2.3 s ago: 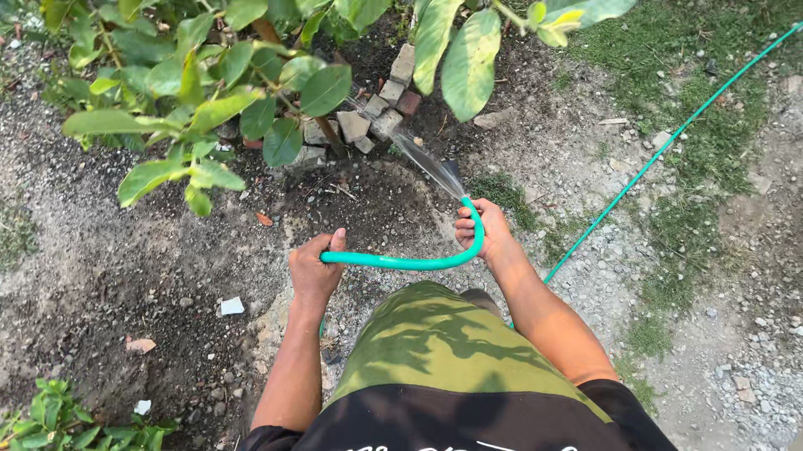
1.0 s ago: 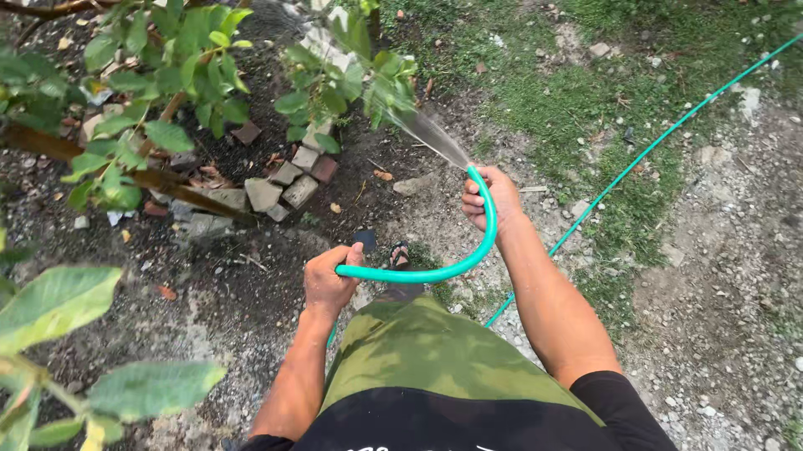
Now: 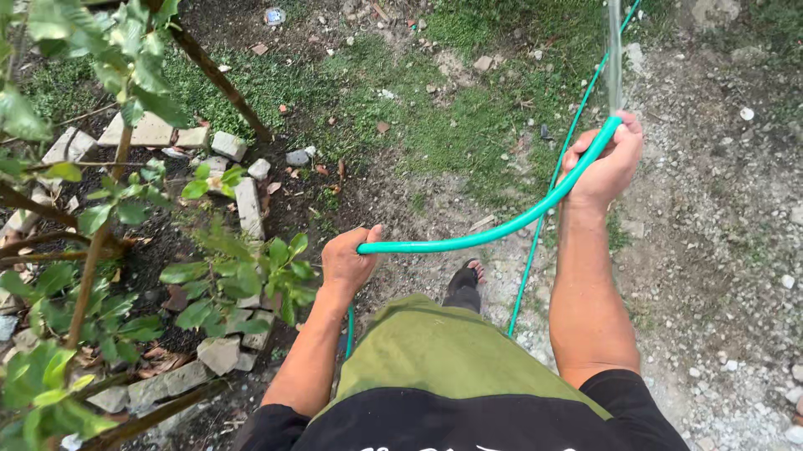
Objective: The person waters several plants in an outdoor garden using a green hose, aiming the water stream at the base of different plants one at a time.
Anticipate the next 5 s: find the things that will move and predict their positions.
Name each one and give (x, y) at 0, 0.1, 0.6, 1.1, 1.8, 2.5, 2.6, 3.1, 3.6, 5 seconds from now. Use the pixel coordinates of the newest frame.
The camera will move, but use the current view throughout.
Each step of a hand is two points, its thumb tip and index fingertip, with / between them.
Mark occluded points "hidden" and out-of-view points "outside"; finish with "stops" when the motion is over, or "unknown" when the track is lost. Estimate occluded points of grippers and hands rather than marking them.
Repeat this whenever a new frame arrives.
green garden hose: (504, 229) (527, 189) (607, 55) outside outside outside outside outside outside outside
left hand: (381, 229)/(365, 248) (401, 199)/(389, 218) (479, 95)/(466, 117) outside outside outside outside outside outside outside
right hand: (626, 127)/(618, 113) (647, 87)/(638, 73) outside outside outside outside outside outside outside outside

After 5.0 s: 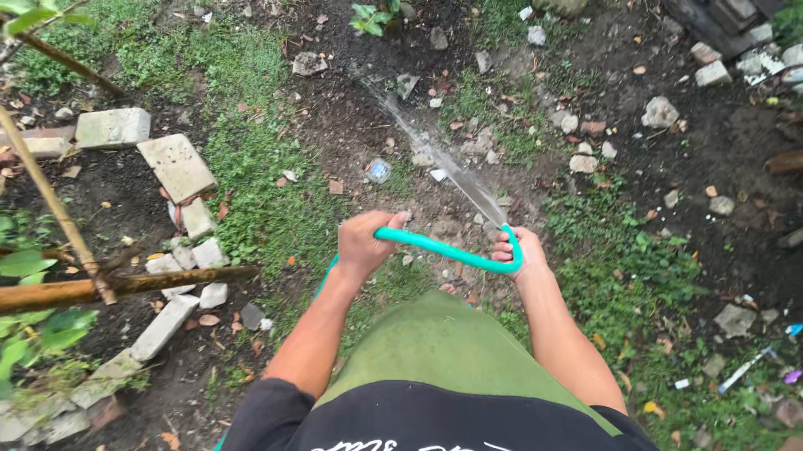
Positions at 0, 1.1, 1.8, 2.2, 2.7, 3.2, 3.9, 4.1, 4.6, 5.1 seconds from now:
green garden hose: (464, 257) (478, 190) (455, 186) (456, 188) (454, 192) (452, 199) (453, 210) (459, 210) (489, 225) (493, 226)
left hand: (404, 214)/(395, 225) (390, 163)/(376, 180) (361, 164)/(353, 179) (361, 166)/(352, 181) (357, 172)/(348, 187) (354, 175)/(348, 189) (354, 180)/(348, 194) (359, 178)/(349, 193) (418, 183)/(407, 189) (420, 180)/(408, 191)
right hand: (510, 229)/(509, 233) (531, 119)/(523, 120) (510, 113)/(504, 113) (516, 116)/(507, 115) (514, 118)/(505, 117) (509, 126)/(502, 130) (506, 143)/(499, 147) (517, 142)/(509, 147) (548, 160)/(540, 161) (550, 175)/(544, 182)

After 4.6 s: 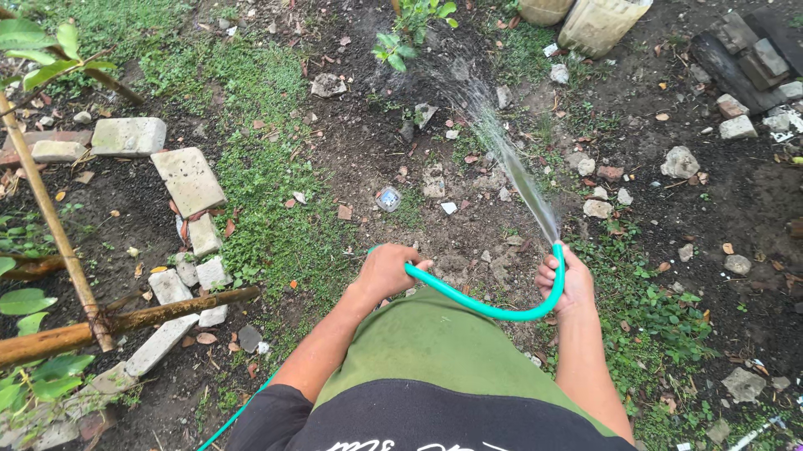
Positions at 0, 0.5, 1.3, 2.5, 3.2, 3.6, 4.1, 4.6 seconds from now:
right hand: (566, 245)/(557, 245) (566, 256)/(560, 263) (561, 262)/(557, 267) (573, 249)/(564, 251) (582, 237)/(572, 238) (585, 234)/(575, 233) (592, 233)/(581, 231) (573, 235)/(564, 236)

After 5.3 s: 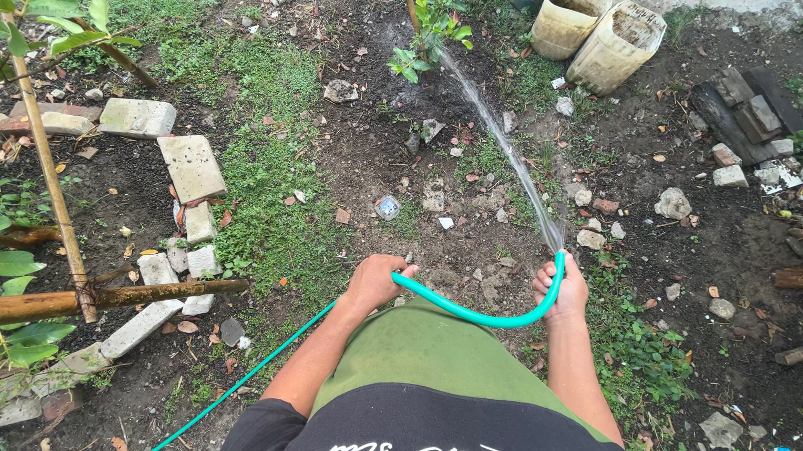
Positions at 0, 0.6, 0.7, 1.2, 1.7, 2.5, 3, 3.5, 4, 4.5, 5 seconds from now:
right hand: (568, 253)/(559, 253) (549, 250)/(541, 252) (545, 250)/(538, 252) (547, 248)/(539, 251) (542, 257)/(538, 262) (534, 265)/(531, 271) (534, 266)/(531, 273) (554, 269)/(548, 274) (584, 264)/(572, 264) (582, 259)/(572, 258) (583, 266)/(573, 266)

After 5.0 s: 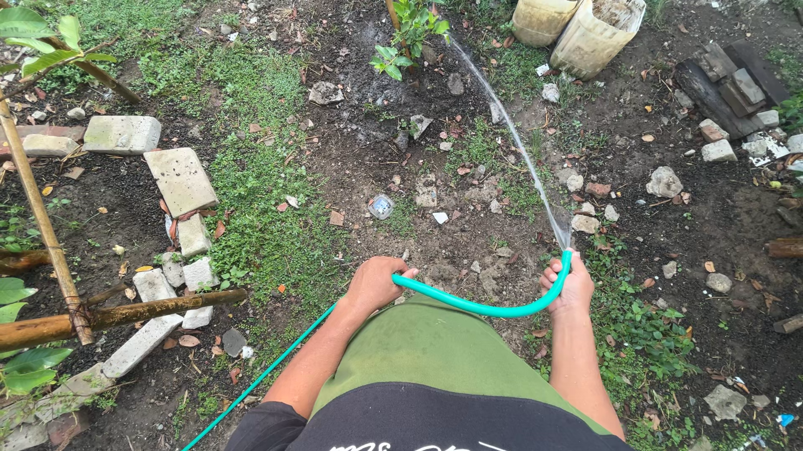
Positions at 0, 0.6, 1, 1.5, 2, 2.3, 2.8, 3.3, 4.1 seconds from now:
green garden hose: (499, 312) (494, 317) (497, 320) (498, 320) (497, 320) (502, 317) (495, 323) (493, 323) (486, 328)
right hand: (576, 251)/(567, 252) (562, 267)/(555, 269) (563, 266)/(554, 267) (563, 267)/(554, 272) (555, 265)/(545, 268) (570, 263)/(561, 265) (555, 268)/(547, 273) (546, 267)/(539, 271) (529, 268)/(524, 275)

